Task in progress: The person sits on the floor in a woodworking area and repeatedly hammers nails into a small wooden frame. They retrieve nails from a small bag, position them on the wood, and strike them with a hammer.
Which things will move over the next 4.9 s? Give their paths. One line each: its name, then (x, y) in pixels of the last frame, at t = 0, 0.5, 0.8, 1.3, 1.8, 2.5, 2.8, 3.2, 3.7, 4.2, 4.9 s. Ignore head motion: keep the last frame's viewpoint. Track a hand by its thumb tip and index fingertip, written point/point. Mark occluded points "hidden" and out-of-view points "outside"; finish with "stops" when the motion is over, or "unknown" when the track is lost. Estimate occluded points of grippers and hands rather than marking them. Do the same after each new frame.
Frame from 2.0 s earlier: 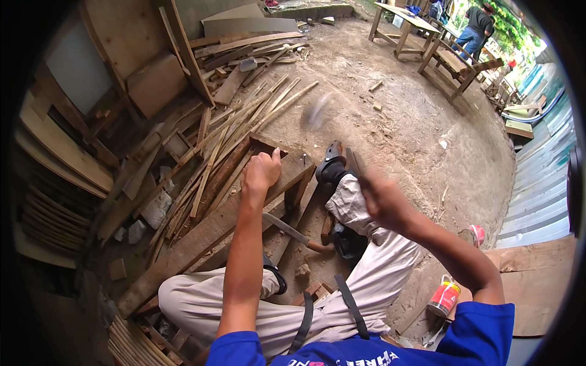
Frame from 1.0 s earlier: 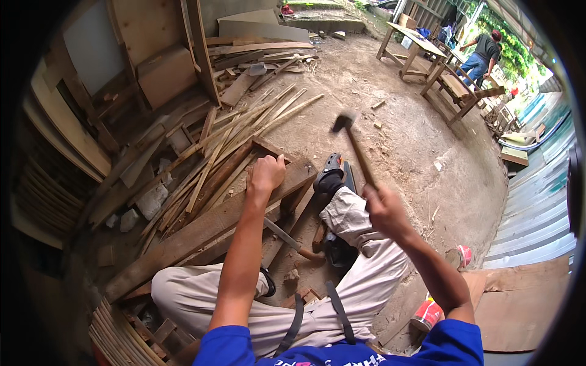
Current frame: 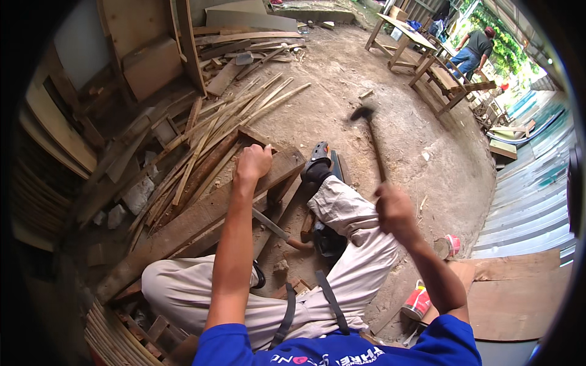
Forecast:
claw hammer with wooden handle: (377, 151) (365, 170) (511, 186) (543, 186) (524, 150) (320, 228) (300, 230) (313, 236) stops
left hand: (270, 143)/(260, 154) (269, 144)/(259, 153) (269, 145)/(259, 154) (270, 145)/(260, 153) (265, 144)/(260, 149) (268, 142)/(266, 144) (282, 163)/(278, 161) (318, 194)/(318, 191) (314, 228)/(314, 225) (313, 218)/(312, 216) (339, 213)/(339, 213)
right hand: (383, 190)/(376, 199) (367, 203)/(358, 218) (480, 195)/(446, 170) (509, 193)/(475, 173) (501, 188)/(469, 181) (316, 238)/(318, 248) (298, 237)/(303, 242) (324, 240)/(331, 240) (322, 243)/(322, 244) (322, 242)/(327, 243) (350, 214)/(349, 212)

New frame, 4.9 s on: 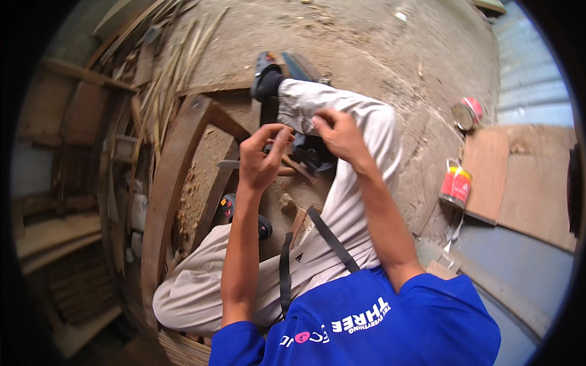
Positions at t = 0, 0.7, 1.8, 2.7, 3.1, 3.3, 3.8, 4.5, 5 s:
claw hammer with wooden handle: (297, 167) hidden hidden (287, 157) (287, 156) (286, 156) (283, 151) (219, 80) (207, 92)
small metal nail: hidden hidden (392, 127) (176, 93) (190, 94) (188, 96) (188, 97) (195, 96) (196, 95)
left hand: (287, 131)/(290, 130) (377, 144)/(369, 142) (388, 137)/(390, 123) (178, 94)/(177, 95) (191, 97)/(188, 97) (187, 97)/(184, 97) (188, 98)/(184, 97) (195, 97)/(192, 95) (197, 97)/(192, 95)
right hand: (315, 119)/(316, 115) (356, 174)/(357, 171) (399, 124)/(402, 116) (299, 175)/(304, 165) (299, 174)/(303, 165) (296, 174)/(302, 164) (289, 165)/(297, 164) (245, 111)/(254, 110) (235, 109)/(250, 107)

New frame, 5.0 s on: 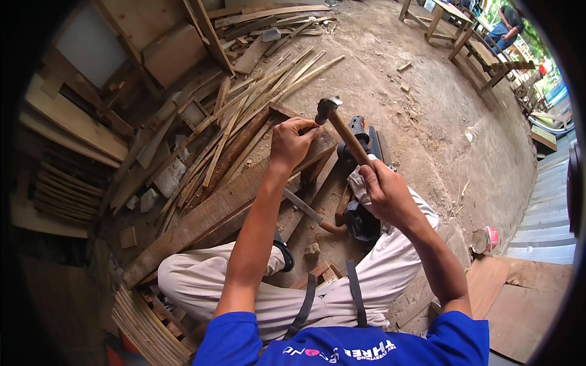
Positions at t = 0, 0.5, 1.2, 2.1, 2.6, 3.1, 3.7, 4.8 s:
claw hammer with wooden handle: (349, 139) (347, 138) (356, 118) (406, 56) (378, 98) (357, 137) (381, 90) (371, 172)
left hand: (320, 130)/(315, 124) (320, 130)/(315, 124) (288, 130)/(281, 145) stops
right hand: (363, 167)/(366, 170) (364, 163)/(368, 169) (372, 150)/(374, 156) (417, 107)/(402, 111) (382, 143)/(380, 144) (365, 162)/(371, 167) (395, 138)/(388, 146) (368, 191)/(363, 193)

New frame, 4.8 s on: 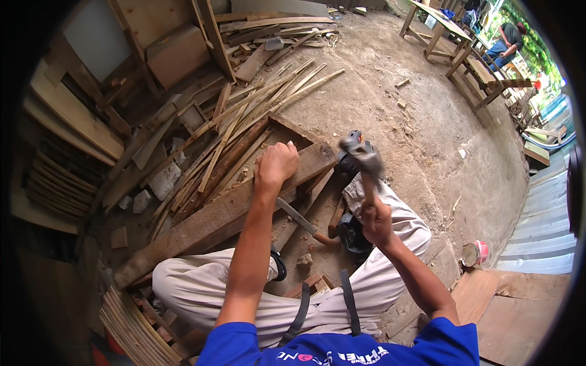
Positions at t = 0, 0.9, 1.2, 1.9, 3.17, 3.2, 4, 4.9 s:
claw hammer with wooden handle: (369, 186) (344, 188) (358, 165) (398, 137) (358, 161) (366, 148) (360, 150) (398, 122)
right hand: (366, 204)/(360, 206) (343, 207)/(342, 209) (362, 203)/(355, 210) (382, 181)/(370, 178) (373, 191)/(368, 204) (377, 188)/(370, 202) (367, 191)/(359, 202) (397, 189)/(376, 195)

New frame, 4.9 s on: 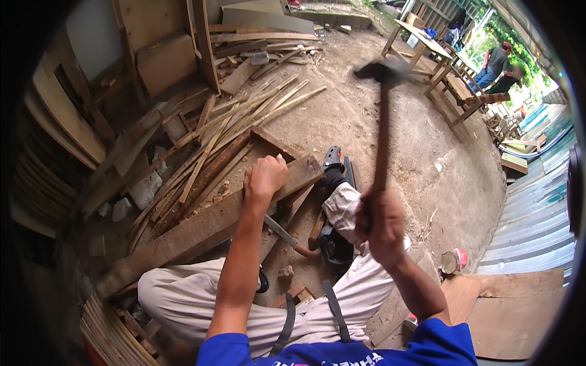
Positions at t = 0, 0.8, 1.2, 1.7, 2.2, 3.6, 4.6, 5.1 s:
claw hammer with wooden handle: (383, 137) (378, 141) (371, 172) (400, 135) (360, 166) (375, 144) (556, 172) (345, 206)
left hand: (279, 156)/(271, 170) (279, 156)/(272, 170) (277, 155)/(270, 169) (278, 158)/(269, 172) (279, 155)/(270, 170) (279, 153)/(274, 168) (284, 155)/(280, 170) (288, 156)/(285, 147)
right hand: (381, 198)/(361, 204) (377, 192)/(361, 200) (373, 203)/(362, 217) (391, 199)/(366, 200) (363, 215)/(346, 225) (386, 178)/(387, 200) (551, 186)/(535, 173) (349, 236)/(337, 252)

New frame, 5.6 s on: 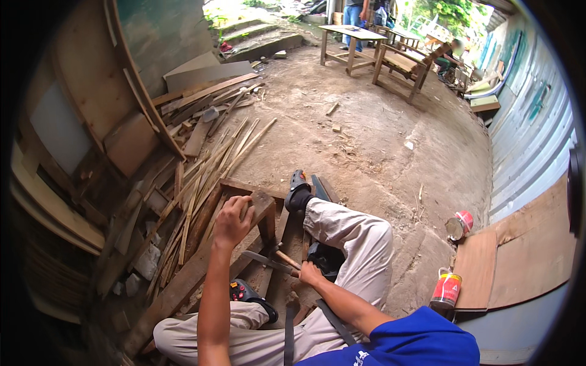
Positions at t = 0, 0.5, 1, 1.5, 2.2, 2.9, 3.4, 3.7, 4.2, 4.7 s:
small metal nail: hidden hidden hidden hidden (379, 253) (273, 250) (254, 195) (252, 194) (243, 188) (244, 186)
left hand: (250, 208)/(248, 198) (263, 205)/(253, 192) (365, 249)/(359, 245) (355, 258)/(347, 254) (359, 242)/(367, 238) (264, 255)/(262, 248) (253, 197)/(250, 193) (249, 196)/(245, 192) (240, 189)/(239, 186) (243, 188)/(240, 186)
right hand: (296, 272)/(305, 266) (385, 231)/(382, 221) (362, 288)/(364, 283) (362, 286)/(362, 285) (381, 252)/(381, 251) (285, 250)/(281, 253) (297, 273)/(298, 268) (297, 271)/(296, 268) (293, 270)/(296, 263) (293, 267)/(296, 261)

